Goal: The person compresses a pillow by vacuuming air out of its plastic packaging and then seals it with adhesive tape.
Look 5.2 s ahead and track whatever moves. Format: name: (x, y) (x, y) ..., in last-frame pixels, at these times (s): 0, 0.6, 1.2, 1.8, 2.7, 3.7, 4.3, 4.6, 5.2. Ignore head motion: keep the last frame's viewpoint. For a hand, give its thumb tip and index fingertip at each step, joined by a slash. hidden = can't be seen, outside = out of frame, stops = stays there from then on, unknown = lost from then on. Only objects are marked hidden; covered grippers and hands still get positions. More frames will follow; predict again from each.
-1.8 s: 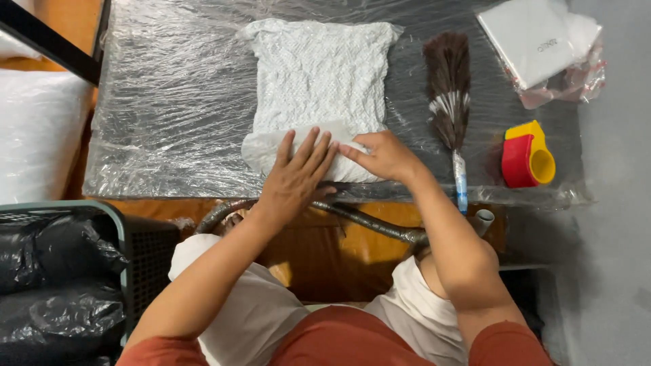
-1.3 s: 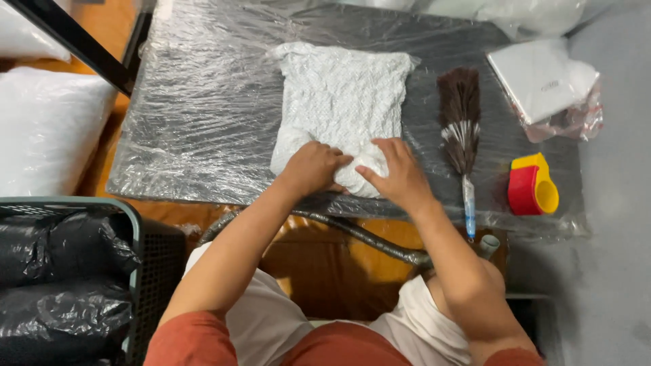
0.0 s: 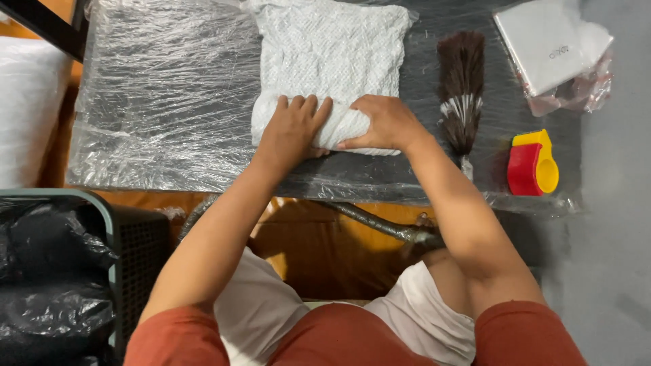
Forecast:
white pillow in plastic packaging: (330, 79) (338, 123) (343, 135) (347, 135) (345, 105) (362, 79) (358, 85) (353, 93) (359, 127)
left hand: (321, 153)/(329, 97) (332, 191)/(336, 143) (340, 183)/(331, 146) (359, 196)/(353, 133) (364, 120)/(341, 90) (362, 27)/(345, 36) (354, 38)/(334, 44) (357, 54)/(335, 65) (349, 179)/(353, 94)
right hand: (342, 146)/(353, 108) (356, 188)/(368, 147) (360, 157)/(373, 156) (365, 150)/(373, 153) (365, 134)/(368, 90) (372, 27)/(380, 39) (371, 42)/(376, 26) (371, 69)/(386, 72) (370, 146)/(390, 116)

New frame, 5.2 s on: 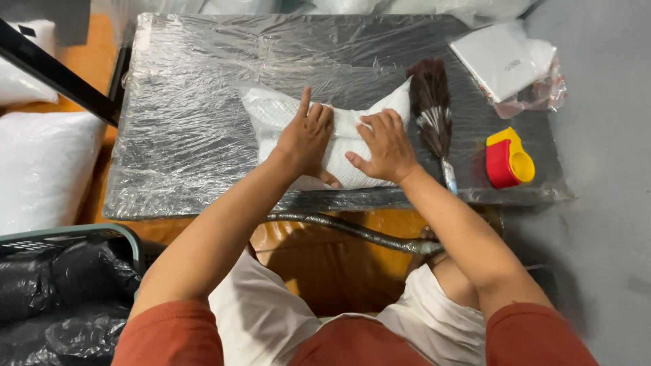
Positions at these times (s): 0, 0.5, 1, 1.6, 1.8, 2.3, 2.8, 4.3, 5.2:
white pillow in plastic packaging: (334, 140) (335, 143) (331, 143) (330, 142) (329, 143) (352, 143) (345, 149) (355, 148) (350, 147)
red and yellow tape dispenser: (509, 160) (509, 160) (509, 160) (509, 160) (509, 160) (509, 160) (509, 160) (509, 160) (520, 146)
left hand: (332, 188)/(326, 115) (333, 191)/(327, 120) (338, 187)/(335, 110) (334, 179)/(334, 117) (334, 179)/(331, 110) (355, 185)/(350, 128) (355, 187)/(362, 135) (352, 181)/(367, 145) (347, 172)/(364, 143)
right hand: (344, 154)/(358, 127) (350, 140)/(360, 113) (350, 126)/(358, 112) (338, 187)/(353, 116) (344, 186)/(351, 115) (371, 178)/(369, 127) (373, 180)/(373, 133) (479, 137)/(510, 116) (502, 154)/(520, 164)

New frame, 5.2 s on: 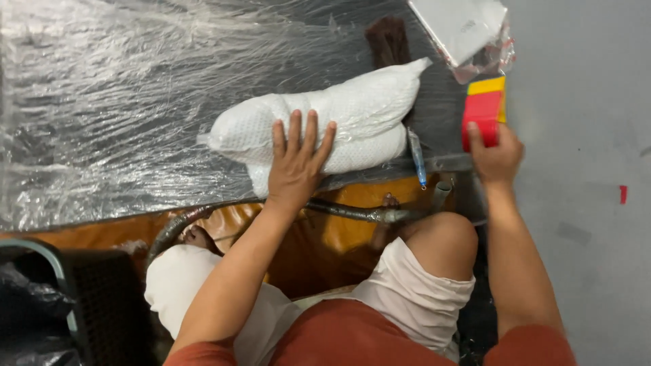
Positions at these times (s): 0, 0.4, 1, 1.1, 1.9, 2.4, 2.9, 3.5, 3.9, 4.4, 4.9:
white pillow in plastic packaging: (317, 128) (311, 135) (308, 137) (307, 136) (306, 139) (309, 131) stops
red and yellow tape dispenser: (484, 115) (401, 116) (339, 109) (336, 111) (332, 120) (337, 145) (364, 220) (358, 213) (356, 212) (350, 217) (465, 165)
left hand: (315, 156)/(333, 124) (310, 153)/(329, 124) (314, 148)/(323, 126) (313, 147)/(322, 127) (302, 145)/(304, 119) (323, 147)/(303, 115) (324, 168)/(304, 107) (323, 174)/(304, 107) (339, 174)/(316, 108) stops
right hand: (468, 124)/(485, 133) (441, 96)/(416, 106) (339, 70)/(342, 88) (333, 76)/(339, 94) (316, 106)/(322, 118) (315, 150)/(321, 159) (367, 235)/(367, 237) (365, 221)/(356, 213) (358, 216)/(352, 214) (356, 197)/(347, 203) (468, 180)/(470, 172)

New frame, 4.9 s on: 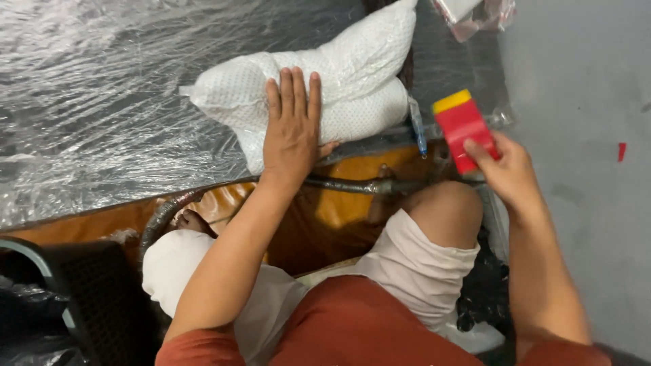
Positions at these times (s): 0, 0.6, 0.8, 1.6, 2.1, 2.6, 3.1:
white pillow in plastic packaging: (307, 97) (313, 101) (315, 100) (311, 97) (316, 87) (332, 118) (337, 106)
red and yellow tape dispenser: (465, 132) (461, 89) (468, 95) stops
left hand: (335, 143)/(310, 73) (331, 150)/(312, 79) (331, 152)/(313, 82) (334, 148)/(307, 65) (338, 146)/(314, 64) (307, 172)/(329, 88) (306, 105)/(277, 114)
right hand: (472, 147)/(473, 139) (445, 89)/(481, 72) (353, 94)/(351, 69) (333, 143)/(337, 87) (336, 146)/(339, 85) (474, 61)/(403, 88) (374, 73)/(379, 67)

